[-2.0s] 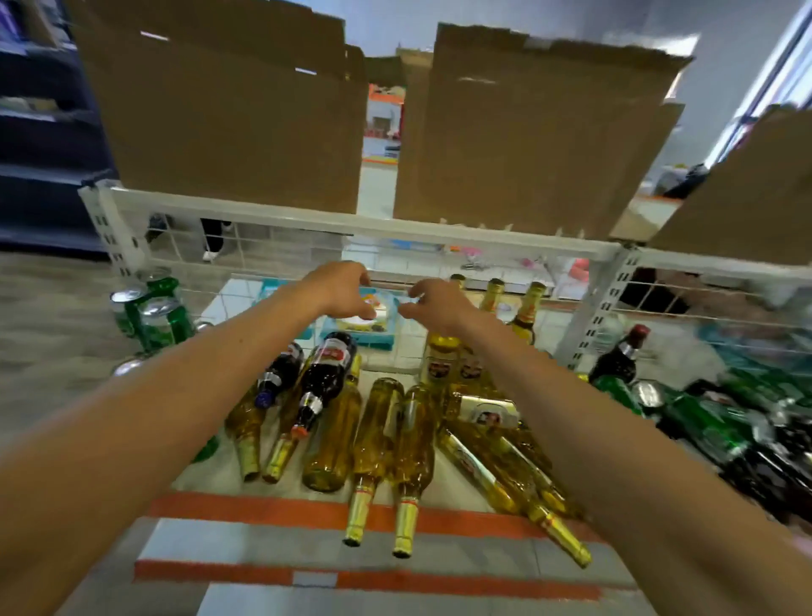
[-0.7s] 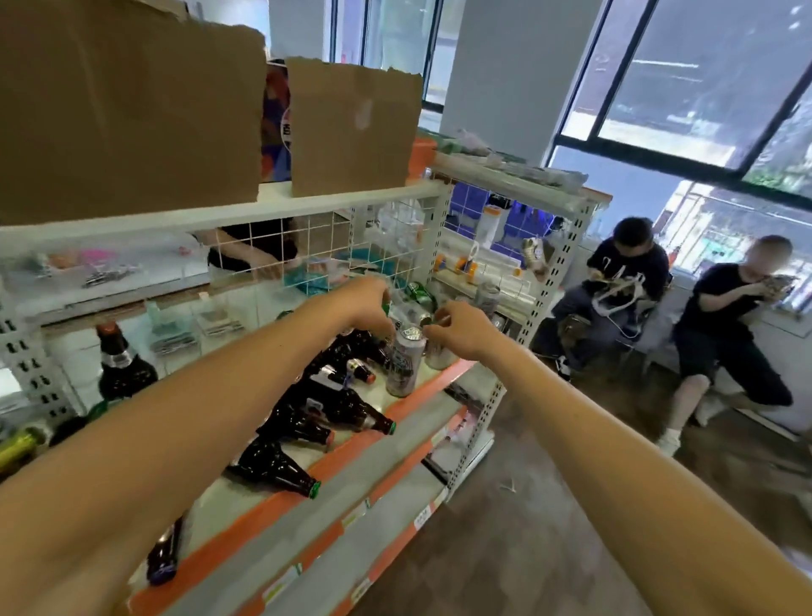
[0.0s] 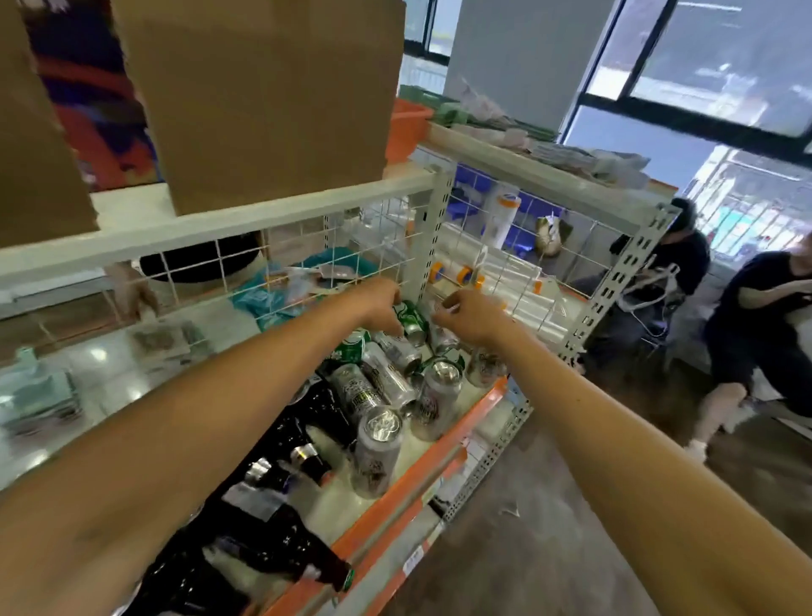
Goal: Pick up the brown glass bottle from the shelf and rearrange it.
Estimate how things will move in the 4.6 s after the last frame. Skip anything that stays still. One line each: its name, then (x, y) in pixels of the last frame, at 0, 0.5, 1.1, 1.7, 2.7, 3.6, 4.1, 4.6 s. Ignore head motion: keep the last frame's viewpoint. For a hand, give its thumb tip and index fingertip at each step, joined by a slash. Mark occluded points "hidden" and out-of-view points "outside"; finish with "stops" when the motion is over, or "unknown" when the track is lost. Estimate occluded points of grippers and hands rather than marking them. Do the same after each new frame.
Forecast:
green beer can: (410, 320) (410, 320) (398, 311) (407, 309) (18, 485) hidden hidden hidden
left hand: (402, 330)/(399, 300) (412, 330)/(403, 319) (398, 340)/(394, 327) (392, 330)/(385, 307) outside unknown
right hand: (432, 313)/(446, 310) (414, 331)/(420, 316) (400, 319)/(408, 318) (404, 304)/(418, 287) outside unknown

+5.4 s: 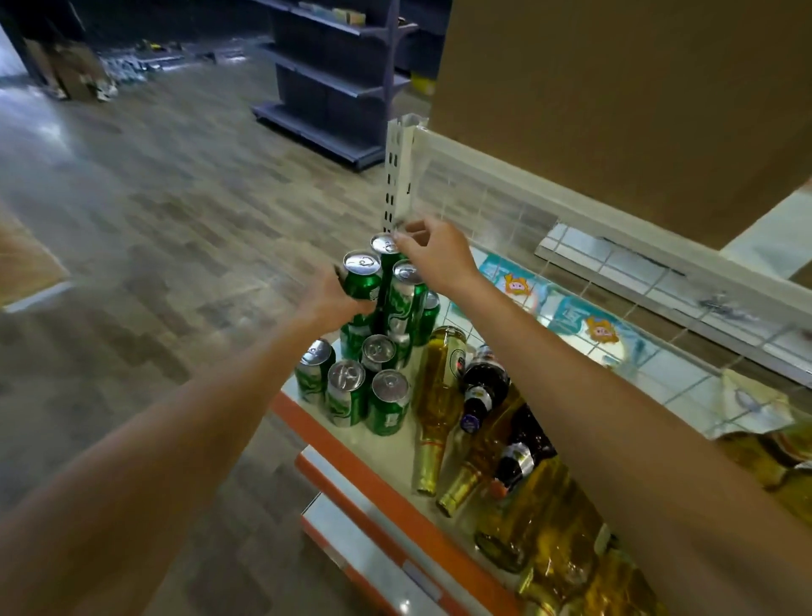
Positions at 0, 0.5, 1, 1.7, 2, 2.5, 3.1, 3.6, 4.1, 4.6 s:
left hand: (372, 310)/(364, 287) (388, 282)/(363, 225) (518, 318)/(518, 281) outside unknown
right hand: (394, 234)/(405, 230) (401, 256)/(414, 247) (537, 322)/(553, 311) outside unknown

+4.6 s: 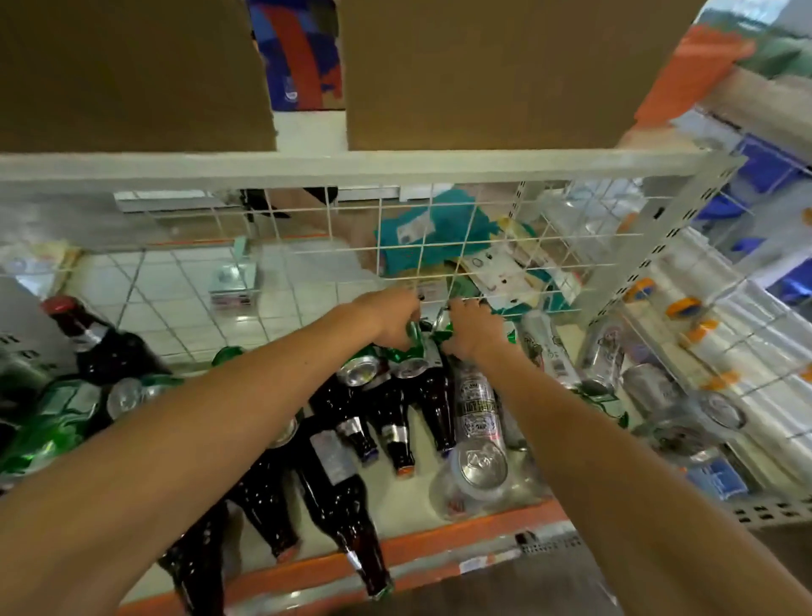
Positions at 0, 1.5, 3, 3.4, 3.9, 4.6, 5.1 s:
green beer can: (431, 335) outside hidden outside outside hidden hidden

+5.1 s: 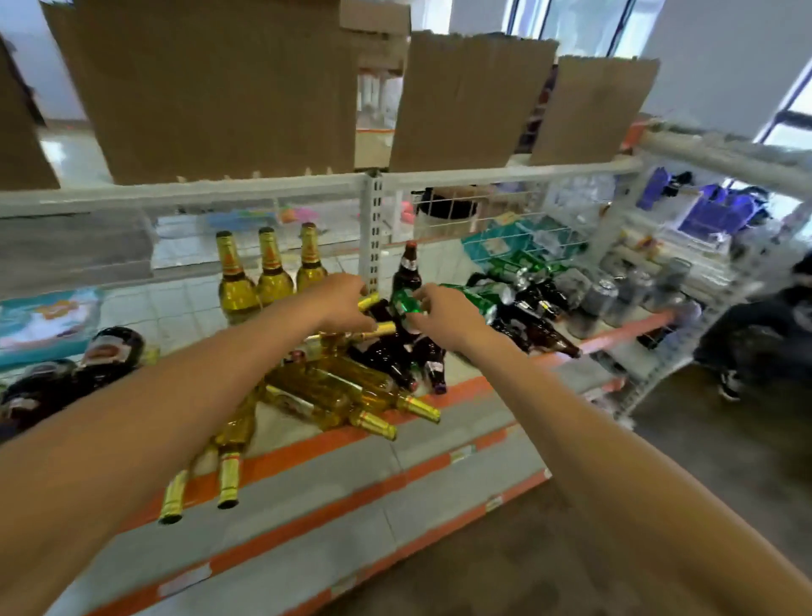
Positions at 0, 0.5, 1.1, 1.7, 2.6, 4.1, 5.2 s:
green beer can: hidden hidden hidden (577, 242) (540, 275) (481, 242) (102, 531)
left hand: (380, 326)/(367, 289) (610, 325)/(594, 290) (618, 273)/(607, 251) (575, 241)/(568, 227) (553, 268)/(546, 262) (465, 265)/(438, 248) outside
right hand: (408, 313)/(416, 293) (641, 323)/(646, 314) (645, 279)/(650, 271) (590, 237)/(590, 229) (551, 278)/(543, 263) (483, 240)/(473, 228) (93, 551)/(80, 488)

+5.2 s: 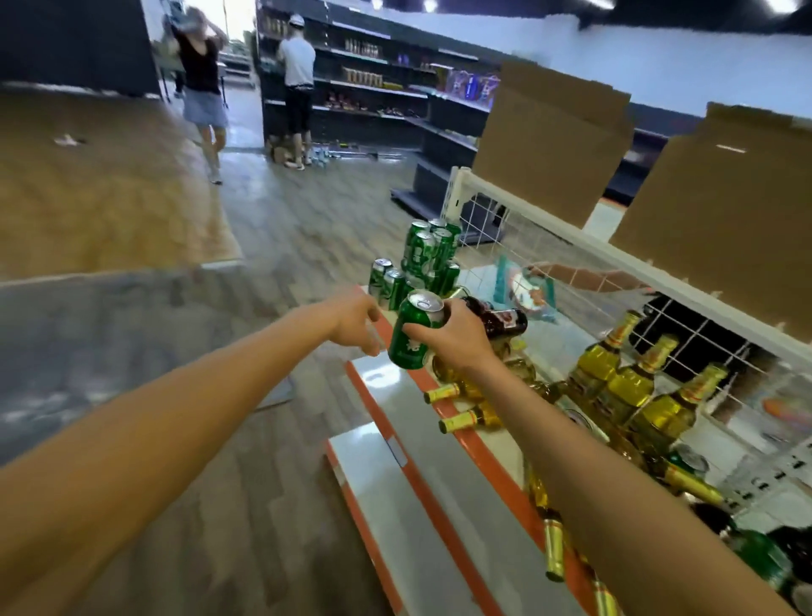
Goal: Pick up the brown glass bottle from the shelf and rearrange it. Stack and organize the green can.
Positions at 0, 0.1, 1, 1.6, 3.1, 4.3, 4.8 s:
green beer can: (415, 330) (394, 318) (411, 245) (421, 259) stops
left hand: (381, 349)/(379, 317) (369, 340)/(365, 311) (418, 263)/(414, 249) (426, 273)/(415, 259) (503, 305)/(516, 290) unknown
right hand: (406, 329)/(430, 314) (387, 317)/(409, 302) (427, 224)/(435, 231) (442, 249)/(449, 259) (534, 328)/(555, 331) unknown

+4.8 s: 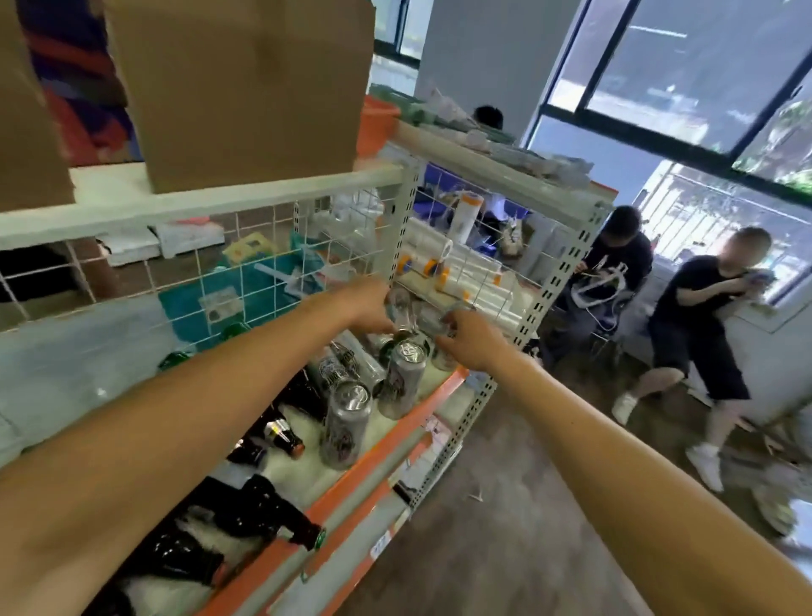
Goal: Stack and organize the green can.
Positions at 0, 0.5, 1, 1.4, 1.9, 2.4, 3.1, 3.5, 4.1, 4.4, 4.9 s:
green beer can: (403, 342) (403, 342) (387, 351) (401, 333) (398, 298) (339, 309) hidden hidden hidden hidden hidden
left hand: (396, 330)/(390, 307) (381, 336)/(376, 318) (378, 355)/(380, 341) (371, 349)/(376, 332) (356, 327)/(354, 301) (300, 346)/(282, 309) unknown
right hand: (434, 336)/(445, 320) (413, 342)/(405, 325) (403, 364)/(385, 344) (399, 349)/(402, 324) (390, 302)/(402, 280) (329, 311)/(331, 280) unknown

